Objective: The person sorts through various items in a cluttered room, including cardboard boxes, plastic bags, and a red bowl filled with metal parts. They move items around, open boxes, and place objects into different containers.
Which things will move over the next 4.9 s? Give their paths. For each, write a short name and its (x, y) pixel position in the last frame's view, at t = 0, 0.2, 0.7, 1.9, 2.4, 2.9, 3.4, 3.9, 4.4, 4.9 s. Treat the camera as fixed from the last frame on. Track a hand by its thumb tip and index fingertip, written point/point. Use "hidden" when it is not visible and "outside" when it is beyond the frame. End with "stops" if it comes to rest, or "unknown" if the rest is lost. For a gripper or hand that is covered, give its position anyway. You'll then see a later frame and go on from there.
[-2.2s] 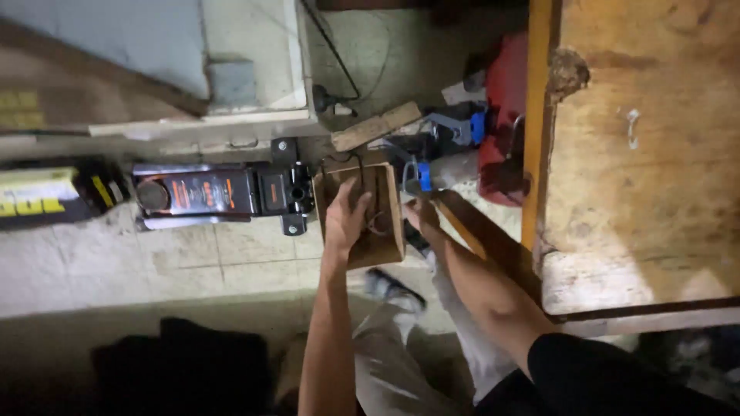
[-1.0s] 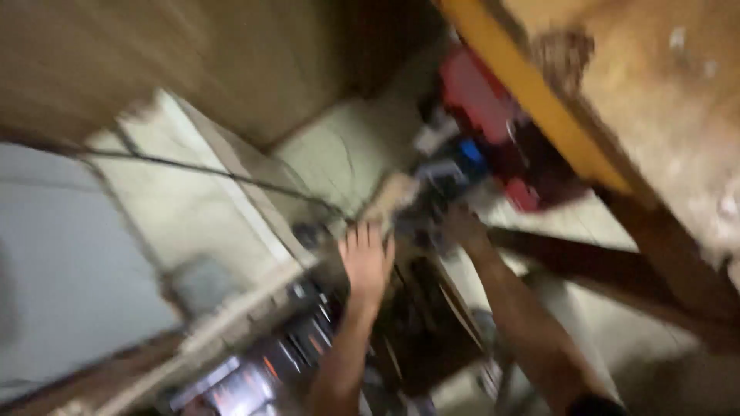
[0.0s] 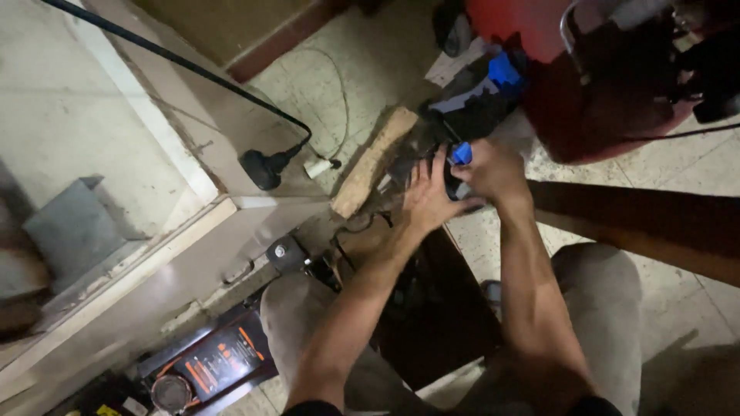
jack stand with blue top: (445, 168) (420, 144) (331, 95) (290, 106) (337, 76) (334, 70) (275, 100) (280, 90) (280, 82) (289, 88)
jack stand with blue top: (480, 98) (480, 98) (480, 98) (480, 98) (480, 98) (480, 98) (480, 98) (480, 98) (459, 107) (382, 52)
left hand: (477, 199)/(444, 143) (454, 169)/(423, 122) (327, 78)/(285, 77) (279, 89)/(238, 82) (333, 60)/(292, 51) (330, 56)/(292, 40) (265, 86)/(221, 76) (278, 80)/(238, 79) (289, 93)/(247, 95) (268, 70)/(239, 63)
right hand: (450, 173)/(468, 174) (430, 157)/(448, 154) (375, 77)/(374, 17) (389, 103)/(394, 77) (395, 102)/(400, 79) (402, 99)/(407, 77) (395, 102)/(403, 79) (476, 119)/(505, 117) (459, 92)/(482, 83) (376, 40)/(412, 23)

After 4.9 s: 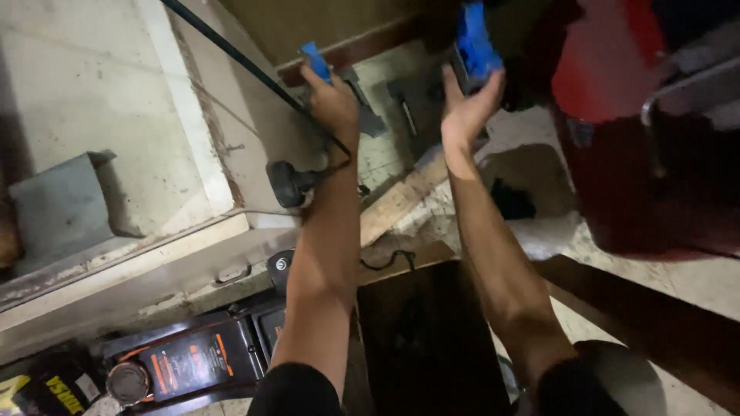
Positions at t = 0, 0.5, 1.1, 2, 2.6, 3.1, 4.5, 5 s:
open cardboard box: (422, 335) (422, 335) (422, 335) (422, 335) (422, 335) (422, 335) (456, 363) (486, 377)
jack stand with blue top: (451, 81) (397, 64) (432, 81) stops
wooden block: (401, 199) (401, 199) (401, 199) (412, 211) (445, 125) (382, 66) (362, 58) (362, 58)
left hand: (327, 72)/(300, 58) (332, 78)/(306, 60) (410, 120)/(387, 95) (437, 225)/(431, 223) (461, 211)/(452, 208) (437, 223)/(429, 216) (475, 255)/(461, 249) (507, 232)/(515, 226)
right hand: (447, 67)/(488, 60) (399, 50)/(427, 29) (441, 111)/(463, 97) (427, 212)/(428, 197) (442, 147)/(476, 122) (368, 56)/(390, 27) (501, 227)/(520, 203) (537, 241)/(539, 220)

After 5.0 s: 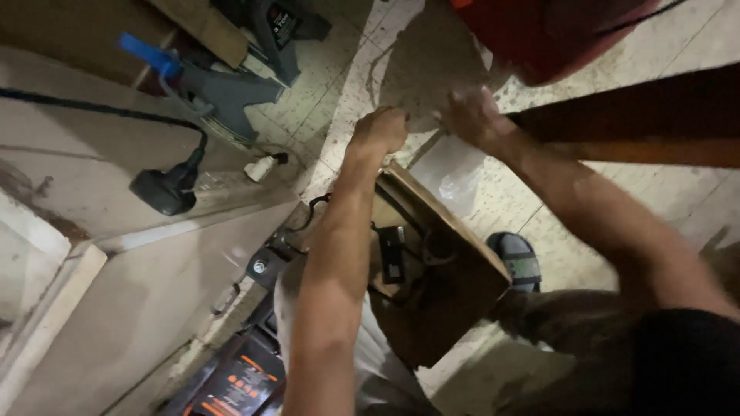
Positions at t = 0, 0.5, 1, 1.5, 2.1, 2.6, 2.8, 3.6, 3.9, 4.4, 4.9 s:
open cardboard box: (419, 263) (410, 264) (408, 164) (391, 133) (366, 106) (366, 106) (366, 106) hidden hidden hidden hidden
piece of bubble wrap: (451, 171) (424, 128) (451, 98) outside hidden hidden hidden hidden hidden hidden hidden
left hand: (393, 126)/(403, 117) (374, 180)/(376, 177) (382, 55)/(381, 23) (376, 73)/(382, 44) unknown
right hand: (448, 119)/(442, 98) (425, 113)/(434, 116) (469, 11)/outside (421, 22)/outside outside/(338, 212) unknown

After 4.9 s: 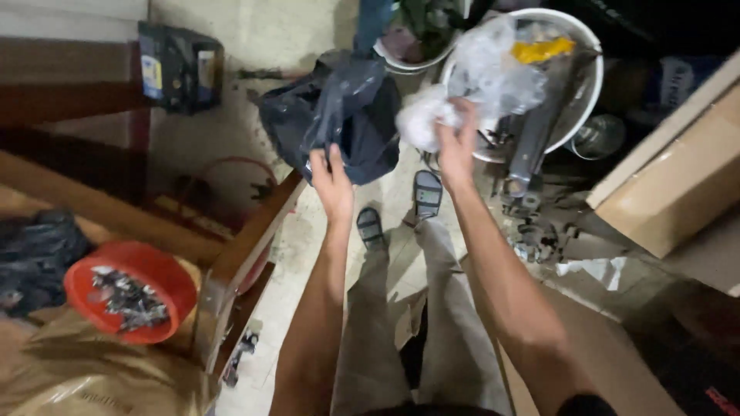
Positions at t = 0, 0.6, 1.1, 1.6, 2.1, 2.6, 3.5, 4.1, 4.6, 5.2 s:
piece of bubble wrap: (425, 119) (406, 132) (372, 148) (410, 167) (378, 209) (375, 217) (368, 240) hidden hidden hidden
black trash bag: (335, 118) (332, 147) (345, 144) (357, 148) (341, 159) (337, 203) (331, 187) (371, 193) (370, 127) (368, 118)
left hand: (334, 147)/(335, 158) (325, 205)/(331, 208) (412, 184)/(391, 177) (413, 189)/(405, 189) (357, 234)/(354, 226) (397, 314)/(392, 306) (319, 252)/(337, 276) (230, 319)/(251, 326) (414, 186)/(394, 160) (342, 166)/(342, 150)
right hand: (435, 121)/(448, 100) (412, 130)/(407, 105) (381, 149)/(374, 122) (418, 166)/(420, 143) (374, 187)/(371, 173) (350, 225)/(348, 213) (360, 232)/(363, 218) (427, 164)/(426, 154) (444, 195)/(431, 190) (366, 109)/(381, 67)

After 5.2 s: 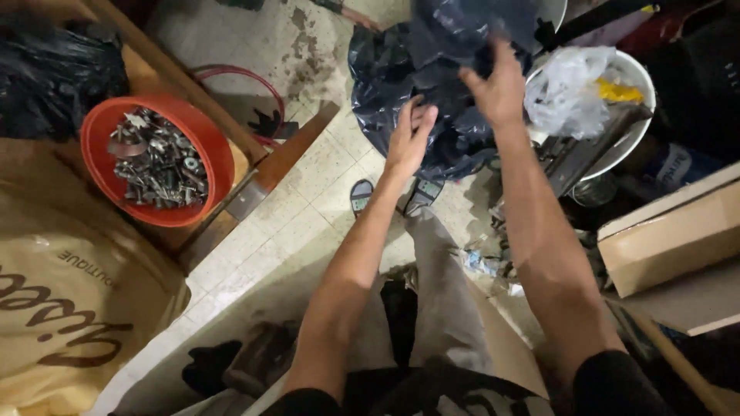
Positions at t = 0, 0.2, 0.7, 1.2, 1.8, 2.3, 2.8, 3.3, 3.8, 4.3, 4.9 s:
red air compressor: hidden hidden hidden hidden (215, 226) (215, 226) (225, 212) (210, 207) (190, 173) (196, 165) (214, 163)
left hand: (430, 110)/(423, 98) (414, 129)/(403, 120) (372, 202)/(366, 195) (334, 287)/(331, 274) (288, 305)/(293, 295) (262, 232)/(262, 226) (238, 181)/(224, 207) (245, 183)/(230, 202) (213, 167)/(203, 173) (225, 169)/(214, 169) (289, 180)/(282, 174)
right hand: (463, 67)/(498, 33) (460, 115)/(479, 90) (377, 179)/(370, 159) (333, 305)/(305, 297) (291, 278)/(274, 266) (227, 212)/(216, 219) outside (171, 12)/(156, 6) (137, 30)/(110, 26) (170, 89)/(139, 79) (293, 180)/(284, 166)

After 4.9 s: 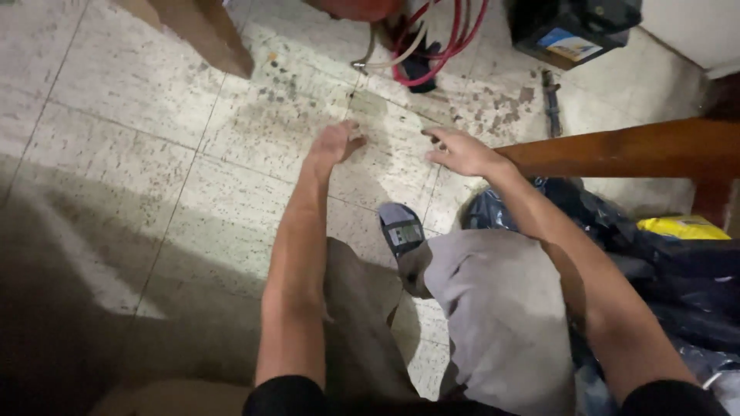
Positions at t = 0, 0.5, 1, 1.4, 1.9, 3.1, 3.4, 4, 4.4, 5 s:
black trash bag: (642, 272) (642, 272) (642, 272) (642, 272) (642, 272) (642, 272) (627, 252) outside outside outside
black glove: (416, 64) (416, 64) (400, 88) (345, 116) (235, 110) outside outside hidden hidden hidden
left hand: (366, 140)/(357, 125) (355, 150)/(353, 132) (341, 158)/(334, 142) (348, 136)/(342, 128) (271, 142)/(242, 112) outside outside outside outside unknown
right hand: (423, 150)/(424, 127) (408, 103)/(412, 96) (402, 122)/(396, 117) (365, 111)/(354, 96) (307, 148)/(272, 126) outside outside (737, 309)/(714, 293) outside outside

